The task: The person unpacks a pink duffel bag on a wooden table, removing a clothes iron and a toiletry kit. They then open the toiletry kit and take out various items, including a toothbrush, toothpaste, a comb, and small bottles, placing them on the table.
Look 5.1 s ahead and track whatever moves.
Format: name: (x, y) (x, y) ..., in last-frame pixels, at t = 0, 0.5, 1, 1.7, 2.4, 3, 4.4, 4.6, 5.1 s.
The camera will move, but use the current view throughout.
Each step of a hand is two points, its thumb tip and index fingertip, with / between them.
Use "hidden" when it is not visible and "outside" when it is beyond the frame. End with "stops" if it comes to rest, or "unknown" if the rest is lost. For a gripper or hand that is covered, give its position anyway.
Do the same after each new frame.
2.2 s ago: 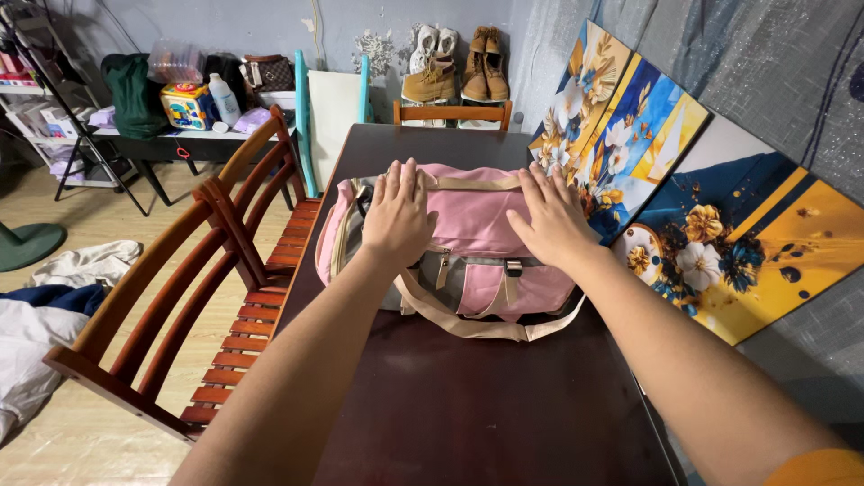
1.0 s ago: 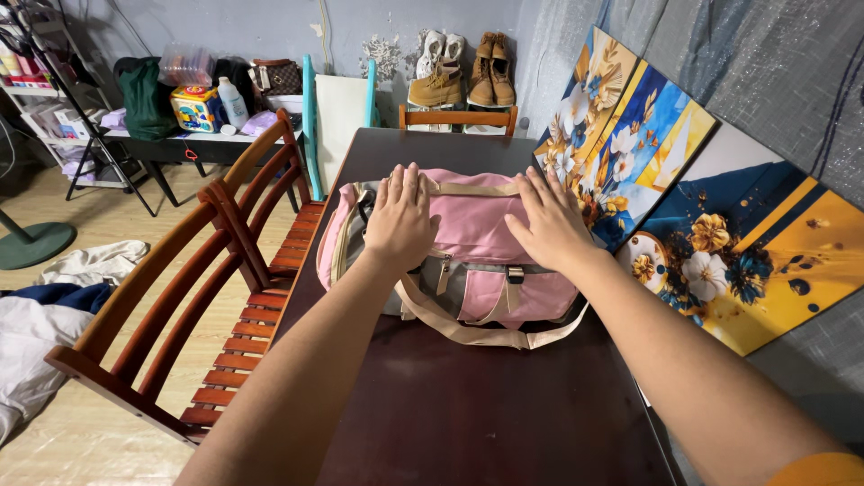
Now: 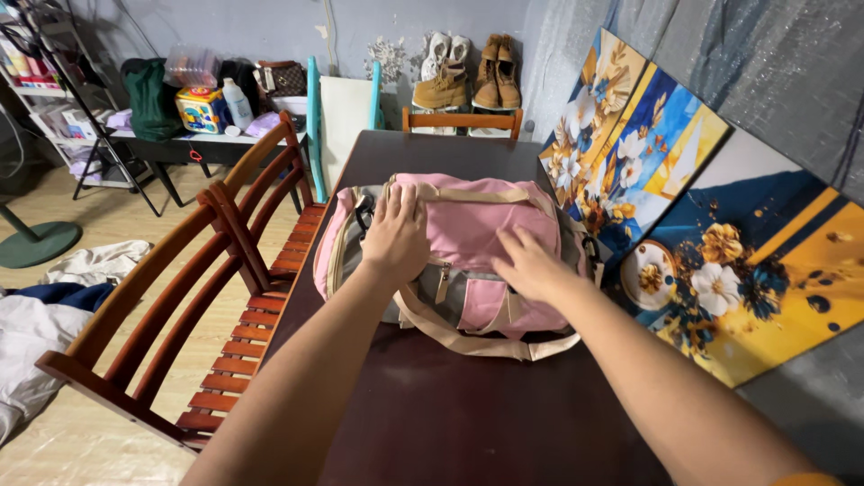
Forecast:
pink and gray duffel bag: (456, 252) (449, 251) (449, 245) (453, 241) (438, 248) (437, 238) (454, 243) (453, 231) (438, 209)
left hand: (419, 235)/(416, 193) (415, 220)/(422, 193) (445, 205)/(442, 186) (393, 213)/(373, 206) (455, 290)/(432, 271) (462, 255)/(473, 206) (513, 241)/(494, 187) (498, 270)/(492, 201) (488, 299)/(497, 225)
right hand: (493, 261)/(504, 227) (504, 224)/(507, 187) (511, 197)/(520, 194) (507, 157)/(505, 154) (484, 145)/(487, 145) (508, 217)/(548, 200) (597, 198)/(592, 199) (593, 96)/(608, 79) outside

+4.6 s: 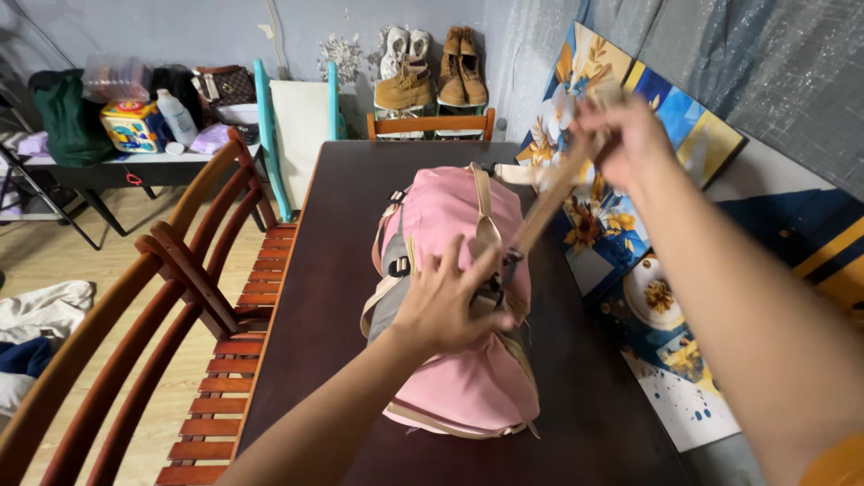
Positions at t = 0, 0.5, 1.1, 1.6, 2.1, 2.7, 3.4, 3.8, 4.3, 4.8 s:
pink and gray duffel bag: (454, 286) (449, 285) (470, 281) (472, 287) (472, 280) (447, 271) stops
left hand: (510, 327)/(495, 246) (496, 354)/(502, 272) (532, 349)/(525, 260) (520, 360)/(501, 280) (530, 403)/(543, 348) (483, 384)/(503, 328) (433, 329)/(432, 299) (438, 379)/(434, 345) (454, 410)/(441, 399) (447, 394)/(441, 390)
right hand: (595, 117)/(607, 95) outside (550, 8)/outside (501, 147)/(494, 104) (476, 214)/(478, 182) (463, 191)/(463, 177) (529, 307)/(529, 298) (521, 348)/(540, 321) (542, 352)/(529, 341) (537, 369)/(538, 366)

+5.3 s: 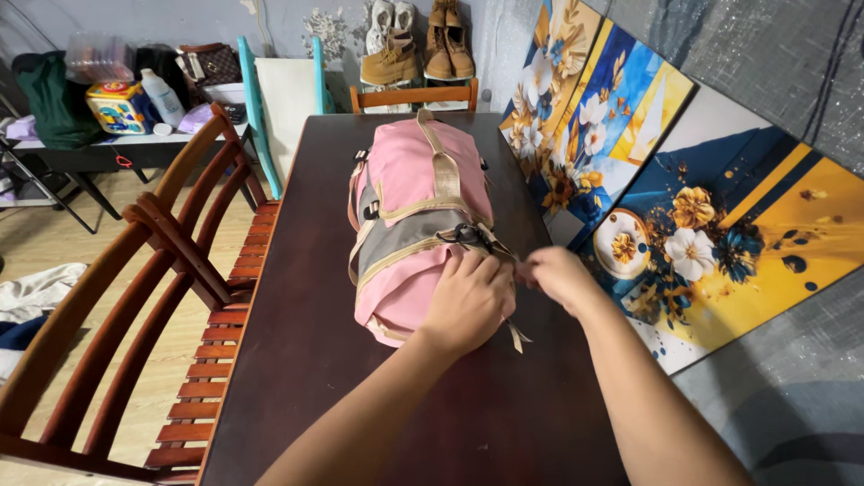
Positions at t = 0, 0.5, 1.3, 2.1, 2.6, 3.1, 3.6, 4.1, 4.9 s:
pink and gray duffel bag: (428, 227) (428, 228) (416, 228) (421, 226) (423, 232) (426, 239) (424, 247) stops
blue and white clothes iron: hidden hidden hidden (437, 273) (437, 273) (437, 273) (437, 273) (452, 283) (450, 288)
left hand: (502, 292)/(500, 277) (482, 264)/(473, 253) (386, 257)/(386, 257) (353, 325)/(355, 329) (365, 332)/(360, 339) (367, 332)/(346, 333) (429, 290)/(430, 266) (431, 306)/(432, 253) (423, 307)/(446, 246)
right hand: (519, 269)/(521, 280) (497, 280)/(490, 254) (435, 282)/(434, 267) (448, 321)/(438, 311) (444, 410)/(439, 391) (448, 458)/(436, 441) (475, 302)/(494, 268) (480, 316)/(500, 269) (468, 312)/(485, 286)

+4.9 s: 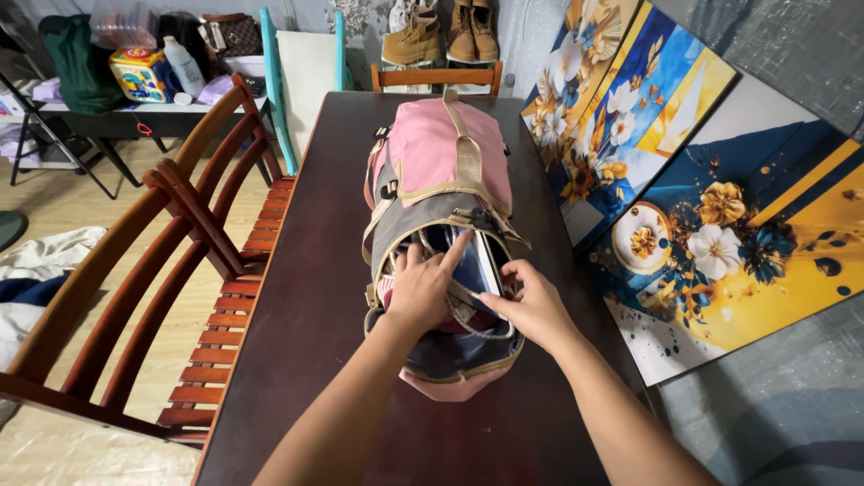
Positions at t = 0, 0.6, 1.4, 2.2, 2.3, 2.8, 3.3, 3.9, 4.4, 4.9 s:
blue and white clothes iron: (473, 267) (466, 304) (368, 298) (307, 269) (300, 270) (298, 272) (347, 275) (398, 268) (397, 294) (474, 204)
left hand: (437, 290)/(465, 228) (446, 339)/(483, 303) (375, 249)/(322, 228) (362, 321)/(336, 306) (352, 303)/(333, 297) (344, 282)/(331, 276) (223, 210)/(227, 210) (297, 308)/(289, 319) (275, 225)/(288, 232) (260, 298)/(238, 275)
right hand: (483, 297)/(501, 272) (484, 342)/(497, 283) (394, 309)/(395, 244) (399, 276)/(401, 256) (400, 276)/(398, 263) (398, 274)/(399, 271) (421, 269)/(421, 251) (477, 248)/(448, 252) (490, 277)/(459, 276) (556, 180)/(523, 164)

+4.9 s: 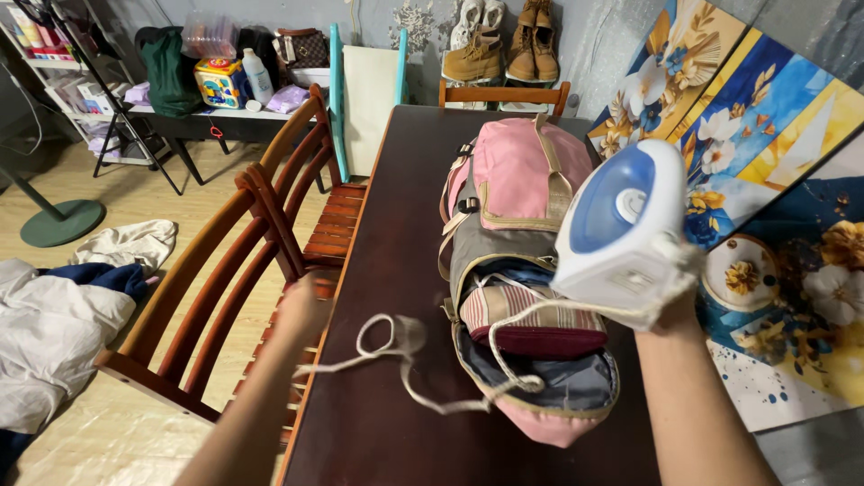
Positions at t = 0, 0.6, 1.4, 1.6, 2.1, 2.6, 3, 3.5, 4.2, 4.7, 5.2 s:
blue and white clothes iron: (625, 229) (621, 192) (530, 197) (509, 207) (472, 279) (443, 249) (488, 206) (481, 204) (487, 223) (466, 268) (460, 229)
left hand: (339, 300)/(320, 275) (415, 306)/(426, 341) (483, 332)/(473, 324) (463, 311)/(470, 305) (421, 273)/(428, 253) (419, 278)/(419, 262) (459, 329)/(455, 318) (464, 321)/(452, 306) (448, 307)/(458, 260) (364, 208)/(373, 198) (413, 292)/(420, 285)
right hand: (671, 205)/(629, 187) (614, 204)/(614, 181) (515, 226)/(547, 191) (490, 249)/(535, 203) (496, 288)/(492, 263) (487, 250)/(462, 236) (488, 225)/(510, 200) (482, 221)/(504, 202) (467, 259)/(517, 214) (482, 282)/(488, 236) (483, 241)/(481, 217)

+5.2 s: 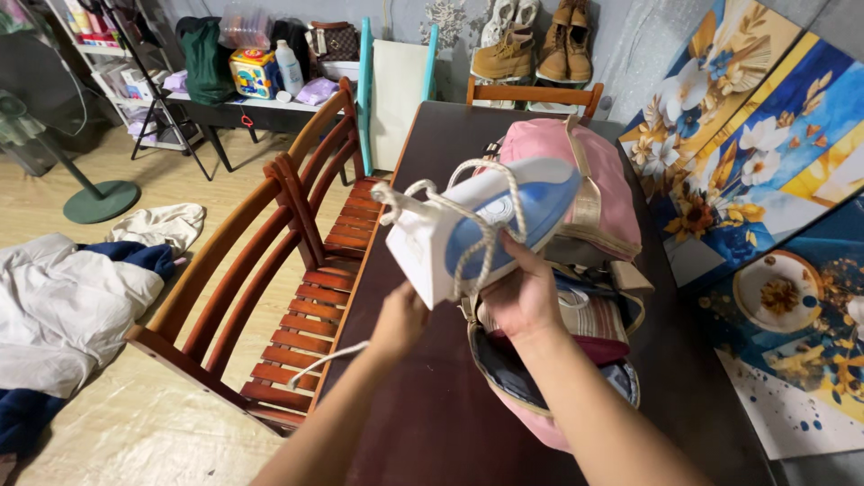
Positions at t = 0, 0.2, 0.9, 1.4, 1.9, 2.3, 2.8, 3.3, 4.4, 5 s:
pink and gray duffel bag: (564, 259) (564, 259) (564, 259) (564, 259) (564, 259) (564, 259) (564, 259) (547, 243) (553, 228) (553, 228)
blue and white clothes iron: (483, 227) (515, 211) (478, 253) (450, 268) (462, 256) (476, 267) (424, 250) (401, 212) (447, 158) (446, 146)
left hand: (431, 288)/(438, 282) (459, 331)/(460, 318) (402, 255)/(413, 236) (396, 247)/(405, 232) (364, 294)/(384, 246) (448, 355)/(410, 277) (409, 296)/(391, 282) (399, 235)/(374, 235) (454, 171)/(426, 157) (458, 166)/(425, 146)
right hand: (507, 241)/(505, 216) (503, 238)/(553, 207) (490, 271)/(519, 226) (491, 272)/(482, 238) (484, 265)/(493, 226) (493, 279)/(500, 239) (475, 285)/(484, 236) (474, 240)/(469, 221) (481, 189)/(483, 172) (484, 189)/(486, 171)

